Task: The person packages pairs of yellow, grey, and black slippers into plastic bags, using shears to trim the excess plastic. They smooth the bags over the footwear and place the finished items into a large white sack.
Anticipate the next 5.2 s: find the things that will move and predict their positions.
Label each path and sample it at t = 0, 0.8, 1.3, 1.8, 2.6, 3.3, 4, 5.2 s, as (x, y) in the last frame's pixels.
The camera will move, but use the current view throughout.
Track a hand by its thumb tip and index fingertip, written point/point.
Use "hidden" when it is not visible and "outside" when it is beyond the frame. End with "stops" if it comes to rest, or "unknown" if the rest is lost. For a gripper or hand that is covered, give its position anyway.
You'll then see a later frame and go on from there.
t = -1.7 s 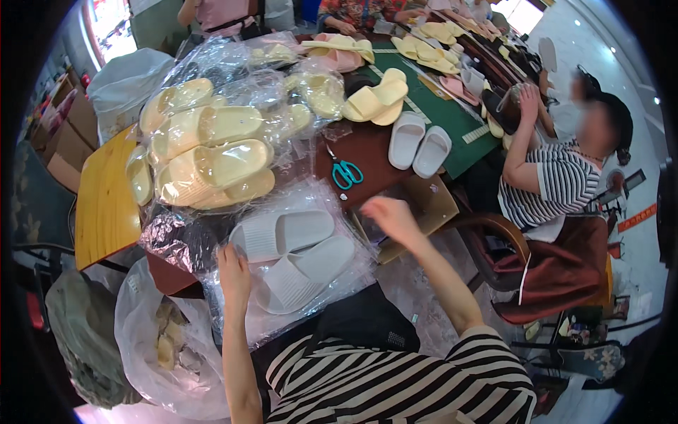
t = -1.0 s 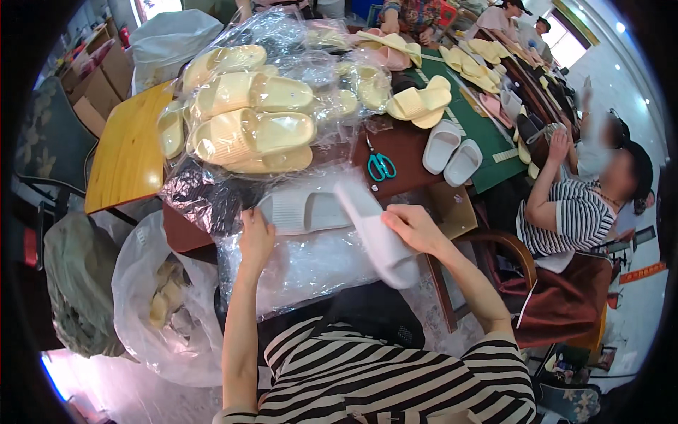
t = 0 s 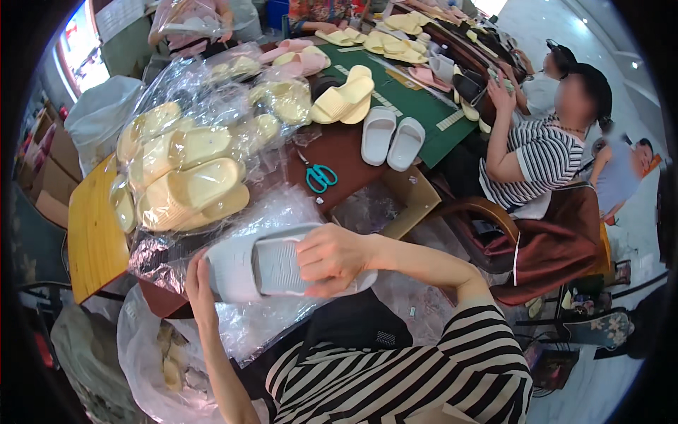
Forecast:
grey slipper: (291, 265) (326, 266) (394, 126) (367, 123) stops
grey slipper: (270, 254) (313, 269) (390, 138) (371, 135) stops
pair of black slippers: (169, 257) (169, 257) (169, 257) (169, 257) (164, 251) (172, 236) (255, 282) (277, 273)
clear plastic bag: (165, 259) (165, 259) (165, 259) (165, 259) (162, 256) (167, 242) (260, 286) (282, 268)
left hand: (206, 263)/(201, 250) (251, 257)/(244, 244) (284, 299)/(275, 276) (296, 300)/(287, 275) (294, 293)/(278, 270) (260, 286)/(241, 265) (190, 297)/(208, 276) (222, 275)/(202, 267)
right hand: (311, 292)/(324, 272) (368, 261)/(343, 234) (405, 132)/(409, 133) (287, 247)/(267, 240) (192, 246)/(193, 236) (189, 201)/(195, 204) (273, 264)/(276, 255) (326, 217)/(319, 206)

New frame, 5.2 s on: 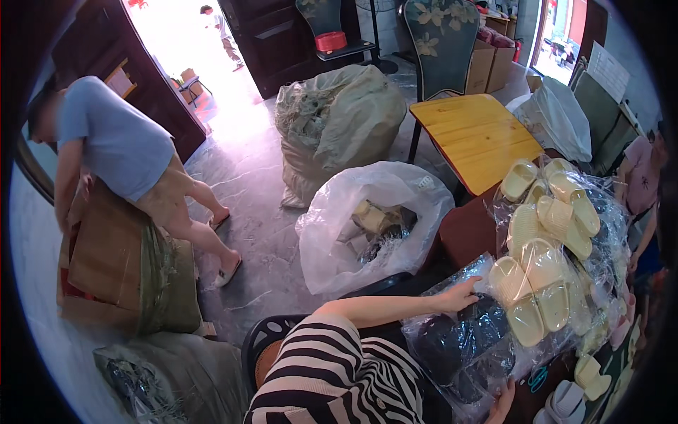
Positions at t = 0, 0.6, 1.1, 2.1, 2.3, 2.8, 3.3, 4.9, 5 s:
pair of black slippers: (464, 344) (456, 341) (465, 348) (538, 420) (506, 364) (572, 391) (601, 390) (610, 379) (610, 379)
clear plastic bag: (466, 348) (450, 343) (457, 348) (455, 343) (437, 338) (460, 345) stops
pale yellow slipper: (547, 282) (547, 282) (547, 282) (547, 282) (547, 282) (547, 282) (547, 282) (598, 270) (592, 274)
pale yellow slipper: (517, 300) (517, 300) (517, 300) (517, 300) (517, 300) (517, 300) (517, 300) (551, 290) (545, 298)
clear plastic bag: (533, 293) (533, 293) (533, 293) (533, 293) (533, 293) (533, 293) (533, 293) (571, 277) (566, 284)
left hand: (477, 300)/(483, 279) (469, 281)/(470, 284) (470, 276)/(470, 279) (455, 274)/(464, 256) (451, 275)/(464, 256) (451, 276)/(464, 257) (449, 285)/(464, 268) (459, 342)/(483, 315) (459, 338)/(481, 312)
right hand: (502, 383)/(509, 375) (483, 377)/(502, 364) (481, 387)/(493, 378) outside (507, 414)/(516, 409) outside (591, 402)/(595, 403) (616, 280)/(621, 256) (610, 284)/(615, 260)

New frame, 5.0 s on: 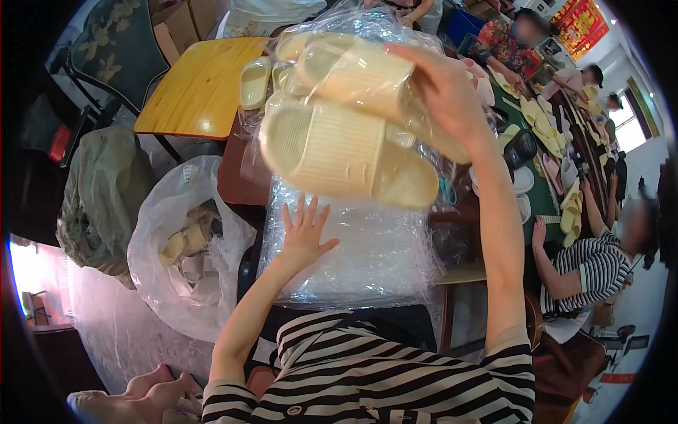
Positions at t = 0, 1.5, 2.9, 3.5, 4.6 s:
pale yellow slipper: (376, 85) (344, 205) (350, 204) (480, 196) (357, 196)
pale yellow slipper: (347, 156) (342, 248) (352, 252) (466, 243) (375, 246)
clear plastic bag: (358, 121) (345, 229) (348, 230) (351, 232) (349, 237)
left hand: (337, 245)/(328, 210) (307, 224)/(291, 192) (303, 207)/(298, 186) (316, 221)/(308, 193) (355, 239)/(355, 215)
right hand: (413, 73)/(393, 49) (393, 227)/(396, 212) (395, 252)/(391, 230) (505, 251)/(507, 242) (437, 199)/(436, 191)

